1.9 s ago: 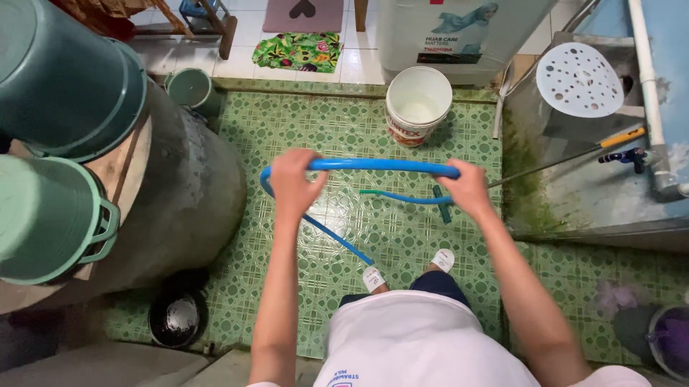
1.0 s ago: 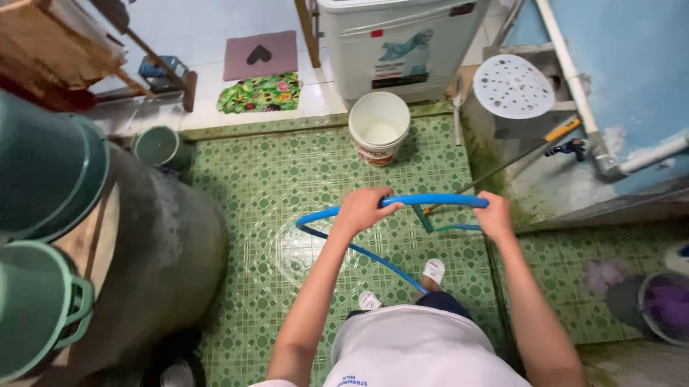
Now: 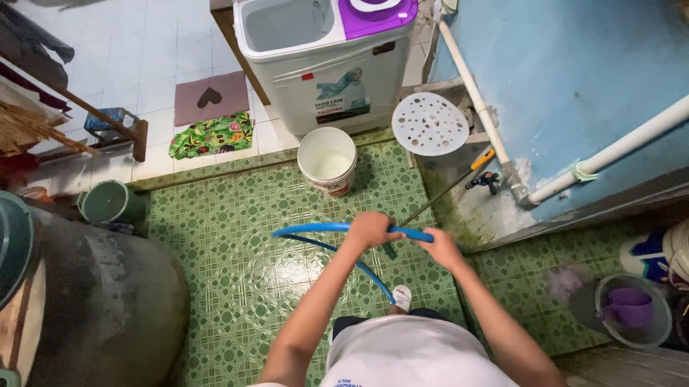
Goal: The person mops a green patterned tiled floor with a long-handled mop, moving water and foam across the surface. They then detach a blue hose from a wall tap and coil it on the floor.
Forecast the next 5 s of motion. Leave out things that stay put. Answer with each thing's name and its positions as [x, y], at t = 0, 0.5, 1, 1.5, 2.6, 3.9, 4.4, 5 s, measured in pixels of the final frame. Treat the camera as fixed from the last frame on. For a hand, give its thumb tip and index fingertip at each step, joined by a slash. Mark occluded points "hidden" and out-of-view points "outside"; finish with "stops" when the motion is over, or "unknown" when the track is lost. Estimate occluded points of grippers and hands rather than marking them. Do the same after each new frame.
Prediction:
blue hose with green end: [312, 227] [331, 207] [339, 200] [320, 194] [321, 179] [325, 193] [309, 201] [314, 213]
left hand: [402, 237]/[389, 230] [416, 232]/[405, 226] [420, 221]/[409, 215] [399, 198]/[389, 194] [383, 177]/[371, 173] [407, 210]/[394, 204] [377, 204]/[369, 200] [417, 201]/[407, 199]
right hand: [417, 242]/[421, 239] [474, 205]/[485, 200] [496, 191]/[503, 194] [468, 205]/[472, 205] [438, 199]/[444, 200] [438, 224]/[446, 224] [455, 219]/[460, 217] [457, 203]/[467, 200]

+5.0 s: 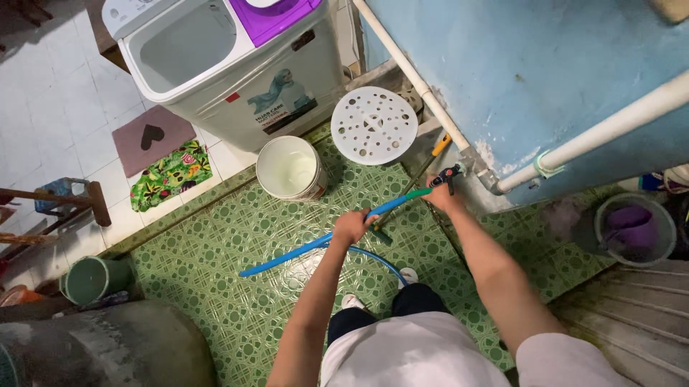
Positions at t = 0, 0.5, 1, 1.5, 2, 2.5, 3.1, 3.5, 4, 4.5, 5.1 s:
blue hose with green end: [278, 260] [265, 233] [267, 236] [274, 237] [294, 192] [308, 184] [324, 174] [336, 170] [342, 170] [358, 167] [366, 162]
left hand: [378, 215]/[369, 210] [365, 201]/[357, 202] [365, 202]/[357, 204] [387, 204]/[378, 202] [390, 191]/[386, 184] [408, 186]/[402, 180] [436, 189]/[431, 181] [434, 187]/[428, 179] [440, 188]/[435, 178] [437, 182]/[433, 178] [437, 181]/[432, 175]
right hand: [421, 195]/[430, 189] [404, 195]/[420, 197] [424, 194]/[433, 194] [416, 197]/[419, 190] [433, 192]/[443, 187] [446, 191]/[452, 183] [442, 191]/[447, 185] [467, 195]/[471, 188] [454, 189]/[463, 191] [472, 194]/[476, 183] [455, 186]/[460, 184]

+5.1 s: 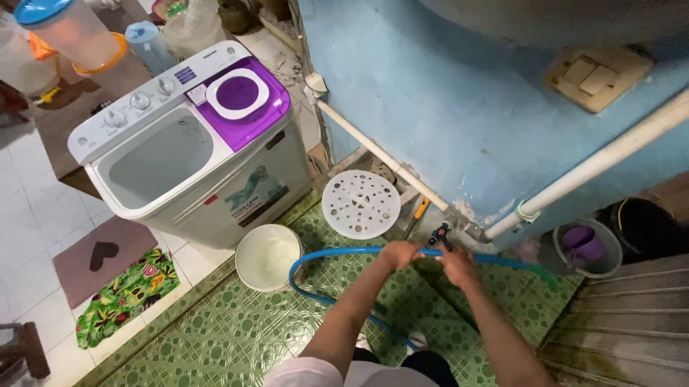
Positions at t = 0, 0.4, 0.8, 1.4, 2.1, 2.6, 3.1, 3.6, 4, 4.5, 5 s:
blue hose with green end: [350, 250] [368, 245] [369, 249] [409, 265] [419, 257] [414, 260] [414, 261] [420, 254] [435, 257] [443, 267] [451, 273]
left hand: [423, 258]/[416, 252] [420, 257]/[412, 252] [418, 259]/[412, 251] [416, 274]/[399, 267] [422, 266]/[407, 255] [419, 269]/[397, 262] [416, 266]/[405, 258] [408, 259]/[400, 253] [406, 262]/[402, 255] [407, 270]/[393, 268] [431, 275]/[417, 269]
right hand: [440, 258]/[443, 254] [434, 262]/[446, 263] [443, 266]/[448, 261] [433, 275]/[437, 270] [429, 264]/[430, 254] [432, 268]/[435, 259] [432, 269]/[438, 266] [437, 261]/[443, 247] [442, 263]/[453, 261] [445, 277]/[472, 280] [443, 279]/[468, 288]

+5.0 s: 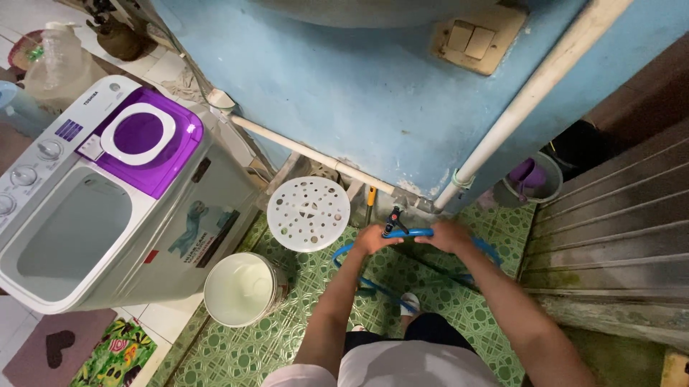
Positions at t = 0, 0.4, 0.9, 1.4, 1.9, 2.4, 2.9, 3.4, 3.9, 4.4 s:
blue hose with green end: [420, 232] [435, 228] [434, 225] [477, 237] [478, 224] [488, 230] [504, 230] [516, 230] [532, 226] [530, 236]
left hand: [403, 240]/[389, 239] [386, 244]/[372, 246] [390, 241]/[378, 236] [401, 241]/[390, 240] [379, 242]/[371, 241] [385, 239]/[381, 229] [394, 239]/[387, 229] [392, 232]/[389, 221] [386, 237]/[379, 231] [383, 244]/[376, 232]
right hand: [415, 240]/[439, 241] [435, 237]/[452, 235] [430, 233]/[440, 231] [413, 241]/[423, 237] [404, 235]/[415, 228] [394, 237]/[411, 233] [393, 237]/[411, 236] [408, 234]/[423, 230] [424, 231]/[439, 223] [420, 236]/[434, 231]

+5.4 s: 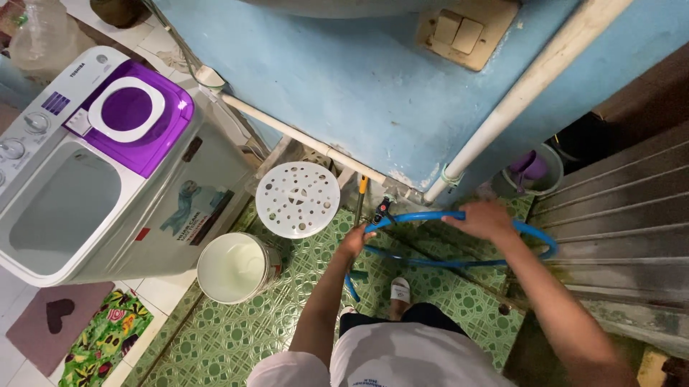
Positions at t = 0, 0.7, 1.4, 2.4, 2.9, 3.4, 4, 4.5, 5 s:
blue hose with green end: [533, 231] [497, 238] [495, 239] [493, 250] [508, 251] [429, 218] [510, 264] [447, 306] [435, 278]
left hand: [375, 228]/[373, 226] [362, 232]/[355, 228] [369, 221]/[362, 217] [384, 231]/[374, 229] [378, 228]/[368, 227] [375, 229]/[373, 231] [363, 239]/[358, 242] [395, 255]/[400, 247] [398, 246]/[407, 247]
right hand: [441, 222]/[463, 226] [394, 225]/[400, 221] [409, 216]/[414, 212] [399, 221]/[410, 224] [426, 218]/[435, 221] [449, 220]/[459, 226] [427, 234]/[442, 243] [378, 230]/[397, 241] [367, 225]/[372, 218]

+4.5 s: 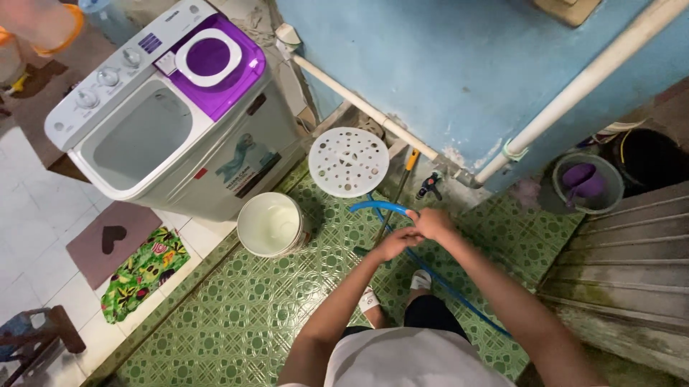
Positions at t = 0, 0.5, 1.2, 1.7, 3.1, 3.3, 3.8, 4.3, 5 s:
blue hose with green end: [463, 299] [457, 267] [450, 252] [441, 264] [375, 294] [363, 295] [312, 342] [266, 305] [199, 372]
left hand: [420, 239]/[425, 233] [424, 228]/[433, 232] [391, 214]/[403, 215] [368, 228]/[379, 225] [375, 314]/[387, 299] [363, 307]/[386, 319] [289, 293]/[314, 306] [278, 315]/[281, 312] [226, 381]/[220, 383]
right hand: [407, 211]/[423, 227] [398, 200]/[404, 195] [429, 182]/[429, 168] [426, 183]/[424, 169] [327, 252]/[334, 250] [324, 232]/[331, 229] [308, 253]/[298, 227] [276, 280]/[265, 267] [269, 252]/[261, 245]

